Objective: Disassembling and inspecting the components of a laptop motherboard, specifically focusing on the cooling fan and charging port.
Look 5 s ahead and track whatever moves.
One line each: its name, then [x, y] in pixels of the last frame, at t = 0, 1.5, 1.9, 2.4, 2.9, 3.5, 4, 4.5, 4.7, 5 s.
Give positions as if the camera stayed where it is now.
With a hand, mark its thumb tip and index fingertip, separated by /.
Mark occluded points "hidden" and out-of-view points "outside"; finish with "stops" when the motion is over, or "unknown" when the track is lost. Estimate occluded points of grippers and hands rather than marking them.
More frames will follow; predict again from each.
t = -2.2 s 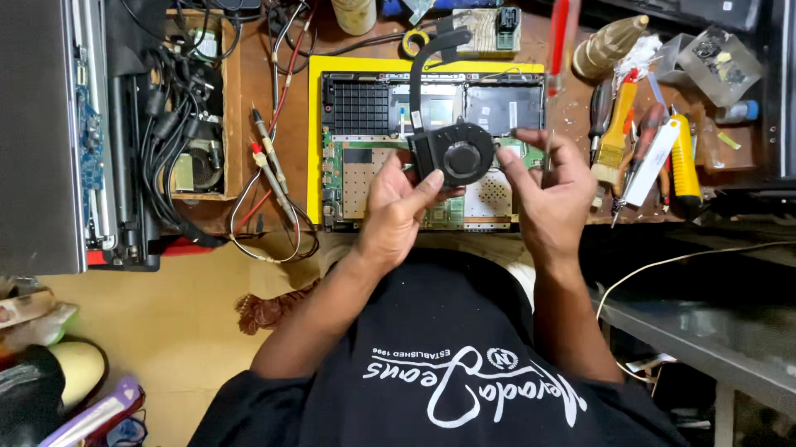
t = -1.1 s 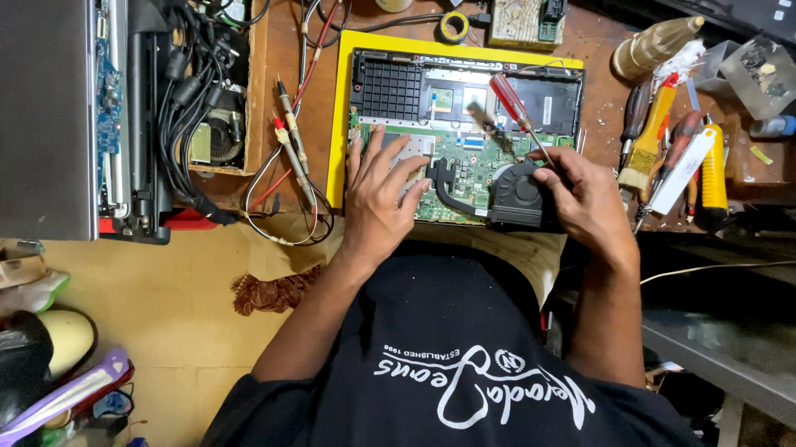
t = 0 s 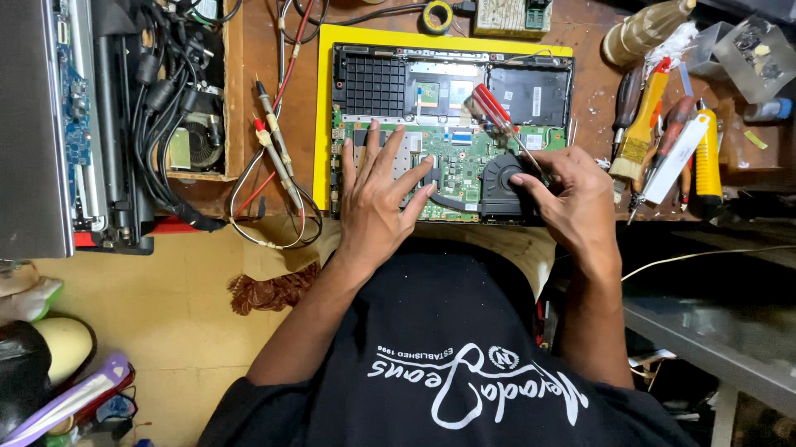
black cooling fan with heat pipe: [502, 186] [499, 184] [501, 183] [500, 185] [498, 186] [504, 189] [532, 164] [524, 158] stops
red-handled screwdriver: [506, 124] [486, 137] [482, 142] [485, 138] [488, 136] [496, 154] [555, 117] [564, 114] stops
left hand: [432, 185]/[430, 167] [451, 202]/[431, 152] [451, 204]/[432, 154] [453, 203]/[432, 150] [431, 181]/[423, 151] [449, 198]/[432, 151] [468, 142]/[452, 106] [465, 207]/[459, 190] [472, 213]/[455, 196] [471, 206]/[456, 205]
right hand: [514, 177]/[527, 156] [485, 208]/[505, 176] [486, 209]/[503, 181] [487, 208]/[506, 178] [486, 209]/[509, 178] [503, 226]/[517, 174] [541, 173]/[550, 158] [546, 170]/[551, 162] stops

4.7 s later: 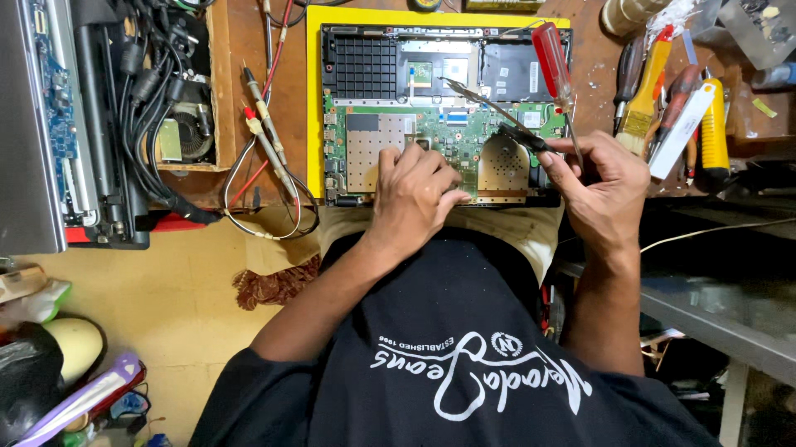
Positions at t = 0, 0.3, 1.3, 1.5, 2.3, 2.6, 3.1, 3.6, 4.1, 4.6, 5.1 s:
black cooling fan with heat pipe: [522, 137] [522, 137] [502, 159] [500, 157] [499, 162] [498, 162] [499, 161] [503, 165] [508, 164] [507, 165] [502, 167]
red-handled screwdriver: [561, 92] [560, 95] [474, 146] [477, 145] [486, 123] [492, 124] [541, 93] [532, 102] [551, 100] [544, 97] [524, 111]
left hand: [470, 197]/[452, 180] [469, 189]/[453, 189] [292, 79]/[284, 56] [347, 105]/[342, 86] [452, 191]/[436, 145] [451, 193]/[434, 142] [448, 188]/[434, 142] [455, 193]/[446, 150] [499, 212]/[498, 176] [497, 218]/[502, 176] [472, 191]/[462, 181]
right hand: [544, 151]/[549, 142] [544, 152]/[548, 143] [495, 206]/[504, 183] [495, 203]/[503, 180] [493, 187]/[507, 164] [498, 190]/[513, 165] [519, 161]/[538, 140] [515, 169]/[539, 152] [526, 164]/[547, 152] [520, 165]/[540, 151] [512, 185]/[532, 162]

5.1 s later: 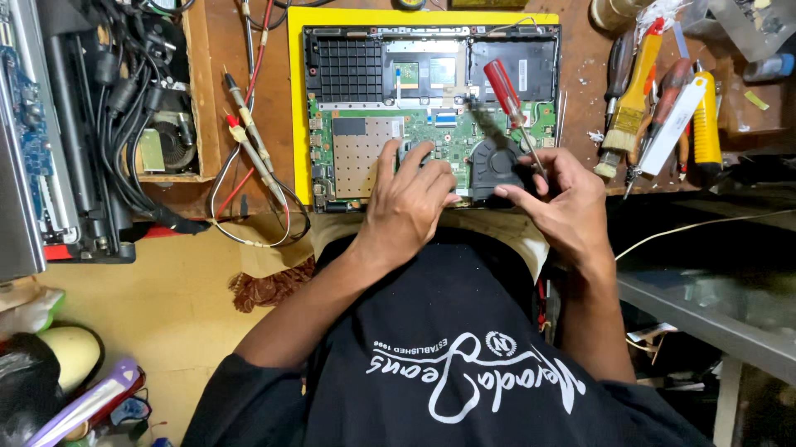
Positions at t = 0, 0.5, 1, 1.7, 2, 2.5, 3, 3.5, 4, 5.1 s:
black cooling fan with heat pipe: [491, 169] [526, 160] [528, 157] [527, 156] [529, 156] [524, 156] [515, 154] [515, 153] [508, 158] [508, 158]
red-handled screwdriver: [512, 110] [612, 63] [612, 46] [595, 53] [593, 53] [593, 51] [560, 68] [558, 68] [544, 74] [571, 95]
left hand: [461, 194]/[451, 184] [463, 132]/[476, 119] [433, 137]/[449, 115] [423, 132]/[454, 115] [421, 133]/[455, 115] [418, 134]/[452, 116] [405, 127]/[437, 112] [408, 128]/[439, 112] [494, 163]/[478, 136] [424, 165]/[397, 122]
right hand: [502, 187]/[521, 162] [560, 138]/[572, 130] [566, 120]/[562, 128] [548, 124]/[552, 133] [550, 125]/[552, 133] [544, 135]/[551, 133] [533, 152]/[539, 139] [539, 150]/[539, 132] [530, 153]/[528, 144] [541, 167]/[551, 152]

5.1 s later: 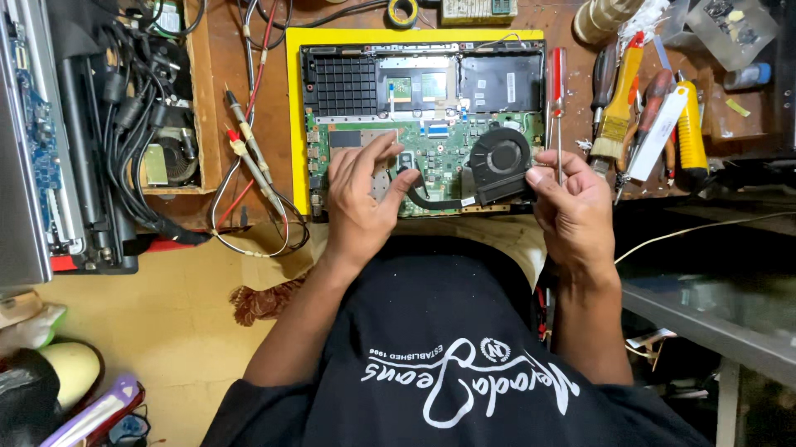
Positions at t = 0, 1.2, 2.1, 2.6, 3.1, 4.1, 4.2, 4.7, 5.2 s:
black cooling fan with heat pipe: [499, 166] [483, 172] [483, 170] [484, 169] [489, 170] [494, 175] stops
red-handled screwdriver: [557, 106] [532, 133] [521, 132] [518, 133] [546, 131] [641, 124] [664, 124] [633, 150] [623, 156]
left hand: [418, 174]/[391, 134] [409, 171]/[403, 154] [414, 170]/[405, 154] [413, 170]/[404, 154] [414, 169]/[408, 147] [480, 211]/[494, 164] [481, 212]/[494, 166] [502, 202]/[494, 166] [485, 189]/[475, 171]
right hand: [532, 175]/[541, 160] [505, 194]/[522, 178] [499, 193]/[517, 176] [498, 192]/[516, 175] [528, 184]/[534, 171] [622, 178]/[597, 165] [630, 177]/[613, 160] [567, 166]/[572, 160] [554, 168]/[559, 164]

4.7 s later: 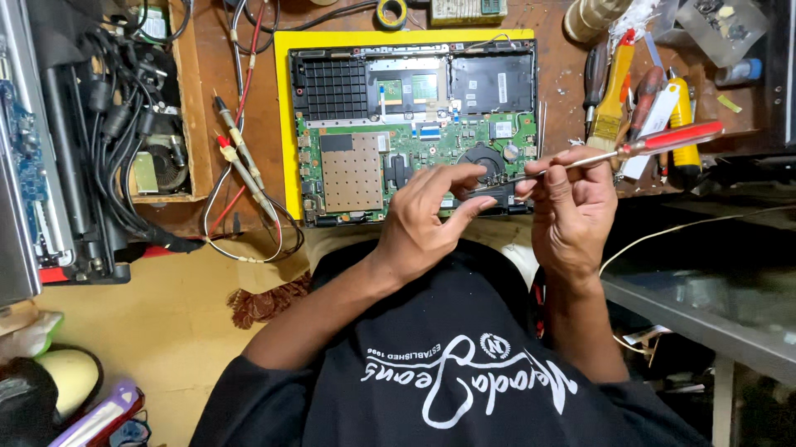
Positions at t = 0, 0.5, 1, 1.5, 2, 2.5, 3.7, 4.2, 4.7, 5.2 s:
red-handled screwdriver: [622, 150] [612, 157] [605, 171] [601, 170] [627, 197] [637, 202] [594, 132] [548, 113] [539, 120] [549, 124]
left hand: [493, 205]/[484, 168] [475, 193]/[465, 174] [470, 188]/[471, 182] [457, 170]/[464, 172] [457, 155]/[465, 156] [459, 158]/[467, 157] [473, 203]/[473, 174] [476, 161]/[473, 140] [485, 142]/[506, 142] [492, 129]/[498, 149]
right hand: [557, 167]/[562, 161] [544, 170]/[549, 165] [524, 178]/[532, 177] [521, 169]/[528, 170] [554, 176]/[563, 177] [565, 180]/[572, 182] [528, 133]/[528, 137] [498, 130]/[513, 133] [526, 141]/[536, 52] [514, 128]/[555, 53]

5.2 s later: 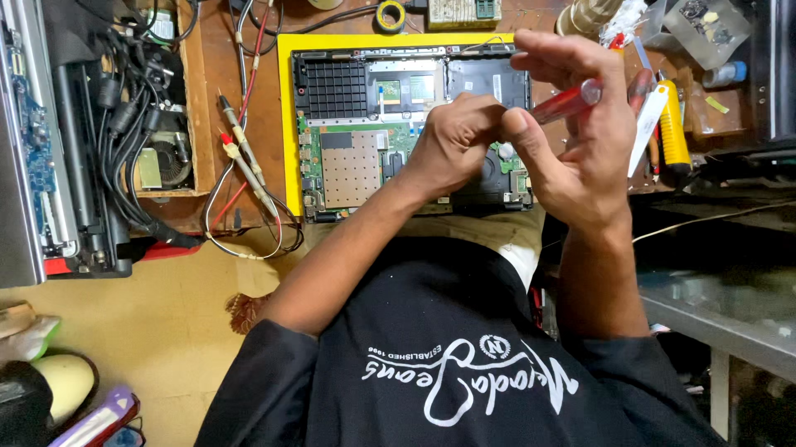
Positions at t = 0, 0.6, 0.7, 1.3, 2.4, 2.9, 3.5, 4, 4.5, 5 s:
red-handled screwdriver: [542, 112] [530, 96] [534, 94] [625, 108] [618, 151] [652, 176] [661, 187] [540, 149] [507, 154] [489, 142]
left hand: [489, 125]/[495, 144] [506, 119]/[518, 118] [508, 118]/[516, 122] [486, 156]/[494, 127] [479, 180]/[479, 182] [455, 153]/[461, 167] [459, 155]/[468, 159] [429, 144]/[441, 122] [438, 151]/[457, 134] [466, 161]/[466, 158]
right hand: [509, 116]/[547, 45] [510, 110]/[523, 57] [515, 101]/[521, 79] [641, 94]/[665, 86] [561, 151]/[583, 153] [599, 165]/[627, 166] [595, 171]/[624, 178] [491, 149]/[499, 161] [464, 156]/[479, 171] [451, 154]/[473, 143]

